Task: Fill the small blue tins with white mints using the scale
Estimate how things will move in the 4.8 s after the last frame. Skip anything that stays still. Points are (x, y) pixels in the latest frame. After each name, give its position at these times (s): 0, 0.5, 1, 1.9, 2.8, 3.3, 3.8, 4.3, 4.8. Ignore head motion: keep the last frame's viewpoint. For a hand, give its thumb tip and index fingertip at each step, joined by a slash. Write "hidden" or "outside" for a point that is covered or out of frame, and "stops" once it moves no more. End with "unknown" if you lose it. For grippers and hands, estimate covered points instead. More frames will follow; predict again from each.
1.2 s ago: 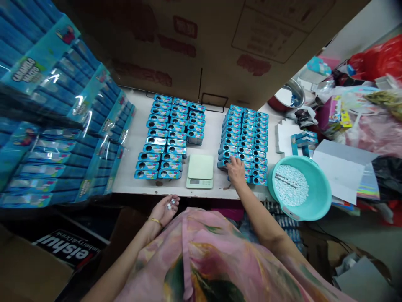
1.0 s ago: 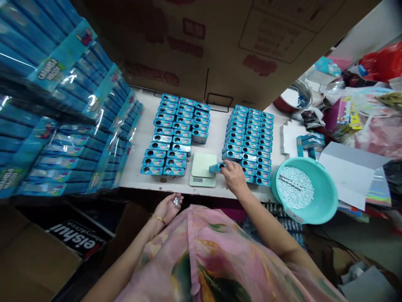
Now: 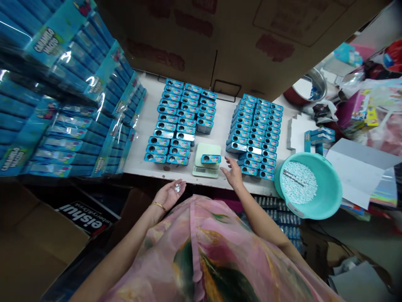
pale green digital scale: (207, 161) (207, 161) (207, 161) (212, 166) (223, 169) stops
handful of white mints: (178, 188) (188, 174) hidden hidden hidden hidden hidden hidden hidden
handful of white mints: hidden hidden hidden hidden hidden (293, 185) (213, 184) (207, 180) (201, 186)
left hand: (176, 183)/(180, 179) (193, 175)/(193, 169) (205, 159)/(208, 157) (201, 165)/(207, 165) (197, 179)/(198, 179) (202, 179)/(204, 179) (217, 174)/(223, 176) (210, 173)/(214, 173) (205, 178)/(212, 179)
right hand: (222, 167)/(224, 157) (206, 175)/(201, 171) (227, 180)/(222, 179) (221, 185)/(221, 174) (279, 182)/(282, 182) (291, 178)/(294, 182) (216, 186)/(211, 184) (228, 170)/(220, 168) (205, 190)/(201, 184)

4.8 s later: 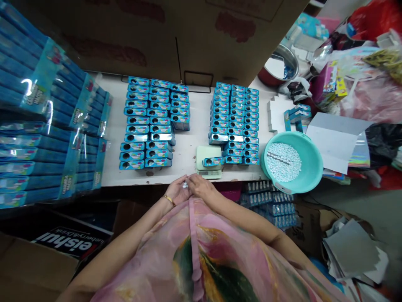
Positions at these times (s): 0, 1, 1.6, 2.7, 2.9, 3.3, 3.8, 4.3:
handful of white mints: (185, 185) (186, 186) (181, 191) (184, 186) (181, 185) (180, 186) (182, 192) (185, 191)
left hand: (189, 176)/(196, 175) (188, 180)/(195, 177) (183, 182)/(188, 184) (184, 178)/(191, 175) (180, 178)/(187, 174) (180, 178)/(186, 175) (184, 180)/(193, 180) (185, 181)/(192, 181)
right hand: (190, 188)/(185, 182) (211, 161)/(207, 160) (185, 193)/(182, 191) (214, 164)/(210, 162) (213, 164)/(209, 161) (212, 162)/(208, 160) (183, 196)/(180, 193) (190, 188)/(188, 188)

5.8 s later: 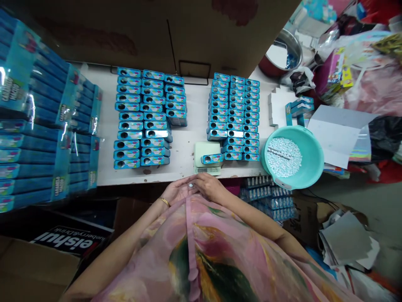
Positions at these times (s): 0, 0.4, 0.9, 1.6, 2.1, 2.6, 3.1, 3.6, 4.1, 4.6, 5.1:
small blue tin: (212, 159) (212, 159) (213, 159) (176, 125) stops
small blue tin: (218, 134) (218, 134) (218, 134) (218, 134) (211, 139) (209, 157) stops
handful of white mints: (191, 185) (182, 182) (167, 186) (150, 188) (162, 186) (170, 186) (170, 185) (171, 183) (173, 184) (181, 191) (174, 200)
left hand: (190, 179)/(198, 175) (181, 178)/(188, 171) (163, 182)/(170, 176) (145, 184)/(151, 175) (160, 182)/(166, 173) (169, 182)/(174, 173) (167, 182)/(173, 174) (168, 179)/(174, 174) (171, 179)/(176, 173) (178, 186)/(184, 179) (171, 195)/(177, 189)
right hand: (193, 188)/(192, 186) (223, 156)/(219, 154) (218, 162)/(219, 148) (187, 131)/(183, 123) (216, 141)/(213, 141) (230, 159)/(227, 155) (226, 162)/(228, 151) (217, 160)/(215, 147) (218, 162)/(216, 149) (214, 160)/(214, 149) (220, 185)/(220, 180)

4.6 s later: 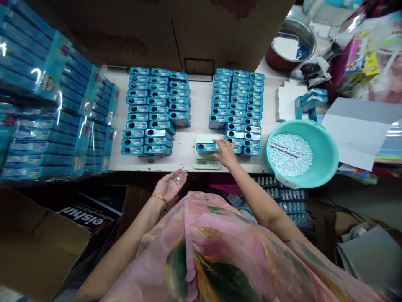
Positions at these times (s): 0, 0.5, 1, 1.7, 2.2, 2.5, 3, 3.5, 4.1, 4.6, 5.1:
small blue tin: (207, 148) (206, 148) (206, 148) (206, 148) (206, 148) (206, 148) (206, 148) (203, 145) (179, 123) stops
small blue tin: (218, 120) (218, 120) (218, 120) (218, 120) (218, 120) (218, 120) (218, 120) (218, 120) (215, 120) (203, 146) (205, 148)
handful of white mints: (178, 179) (172, 188) (175, 190) hidden hidden hidden hidden hidden hidden hidden hidden
handful of white mints: hidden hidden hidden hidden hidden (282, 158) (212, 176) (180, 190) (164, 197) (175, 189) (176, 192)
left hand: (175, 174)/(182, 168) (169, 183)/(176, 178) (170, 181)/(178, 181) (163, 183)/(169, 179) (176, 181)/(181, 178) (179, 179)/(185, 177) (200, 175)/(206, 175) (179, 182)/(181, 182) (164, 190)/(166, 189) (174, 185)/(176, 181) (176, 187)/(178, 181)
right hand: (213, 152)/(212, 140) (218, 178)/(217, 172) (179, 191)/(174, 186) (256, 148)/(256, 144) (267, 154)/(270, 151) (276, 154)/(278, 155) (214, 179)/(209, 178) (208, 145)/(204, 138) (214, 121)/(213, 119) (207, 150)/(203, 149) (232, 156)/(229, 152)

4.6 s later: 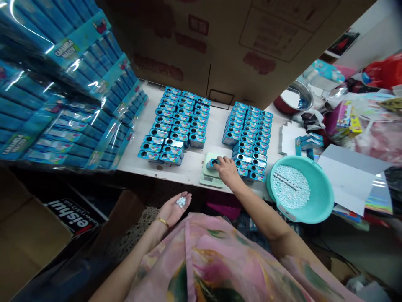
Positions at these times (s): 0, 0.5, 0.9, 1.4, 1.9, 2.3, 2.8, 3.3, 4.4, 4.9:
small blue tin: (215, 164) (218, 166) (218, 166) (218, 166) (218, 166) (209, 170) (210, 171) (215, 171) (217, 164) (219, 166)
handful of white mints: (181, 201) (181, 204) (181, 206) (189, 207) (181, 202) (189, 188) hidden hidden (190, 179) (188, 202)
left hand: (181, 196)/(184, 193) (182, 199)/(185, 193) (181, 200)/(185, 195) (190, 202)/(195, 196) (181, 197)/(185, 192) (187, 181)/(194, 179) (200, 168)/(205, 167) (206, 168)/(210, 167) (190, 173)/(193, 171) (189, 196)/(192, 193)
right hand: (218, 168)/(214, 166) (241, 178)/(238, 174) (230, 181)/(227, 177) (212, 189)/(209, 180) (225, 170)/(224, 161) (217, 175)/(213, 165) (208, 186)/(199, 181) (213, 186)/(203, 182) (223, 168)/(222, 161) (212, 199)/(207, 195)

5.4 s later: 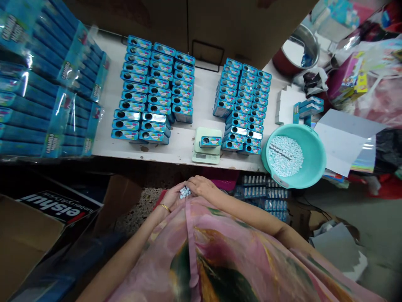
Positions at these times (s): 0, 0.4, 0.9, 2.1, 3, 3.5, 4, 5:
handful of white mints: (185, 192) (183, 193) (182, 193) (187, 185) (180, 179) (172, 189) (172, 191) (165, 192)
left hand: (186, 184)/(189, 182) (186, 184)/(187, 185) (188, 184)/(189, 186) (190, 179)/(195, 172) (182, 174)/(187, 168) (173, 183)/(177, 176) (176, 181)/(179, 180) (168, 183)/(171, 180)
right hand: (188, 190)/(187, 187) (188, 194)/(188, 191) (187, 201)/(184, 196) (194, 185)/(190, 182) (217, 143)/(213, 142) (229, 158)/(226, 157) (212, 146)/(210, 131) (210, 140)/(210, 132)

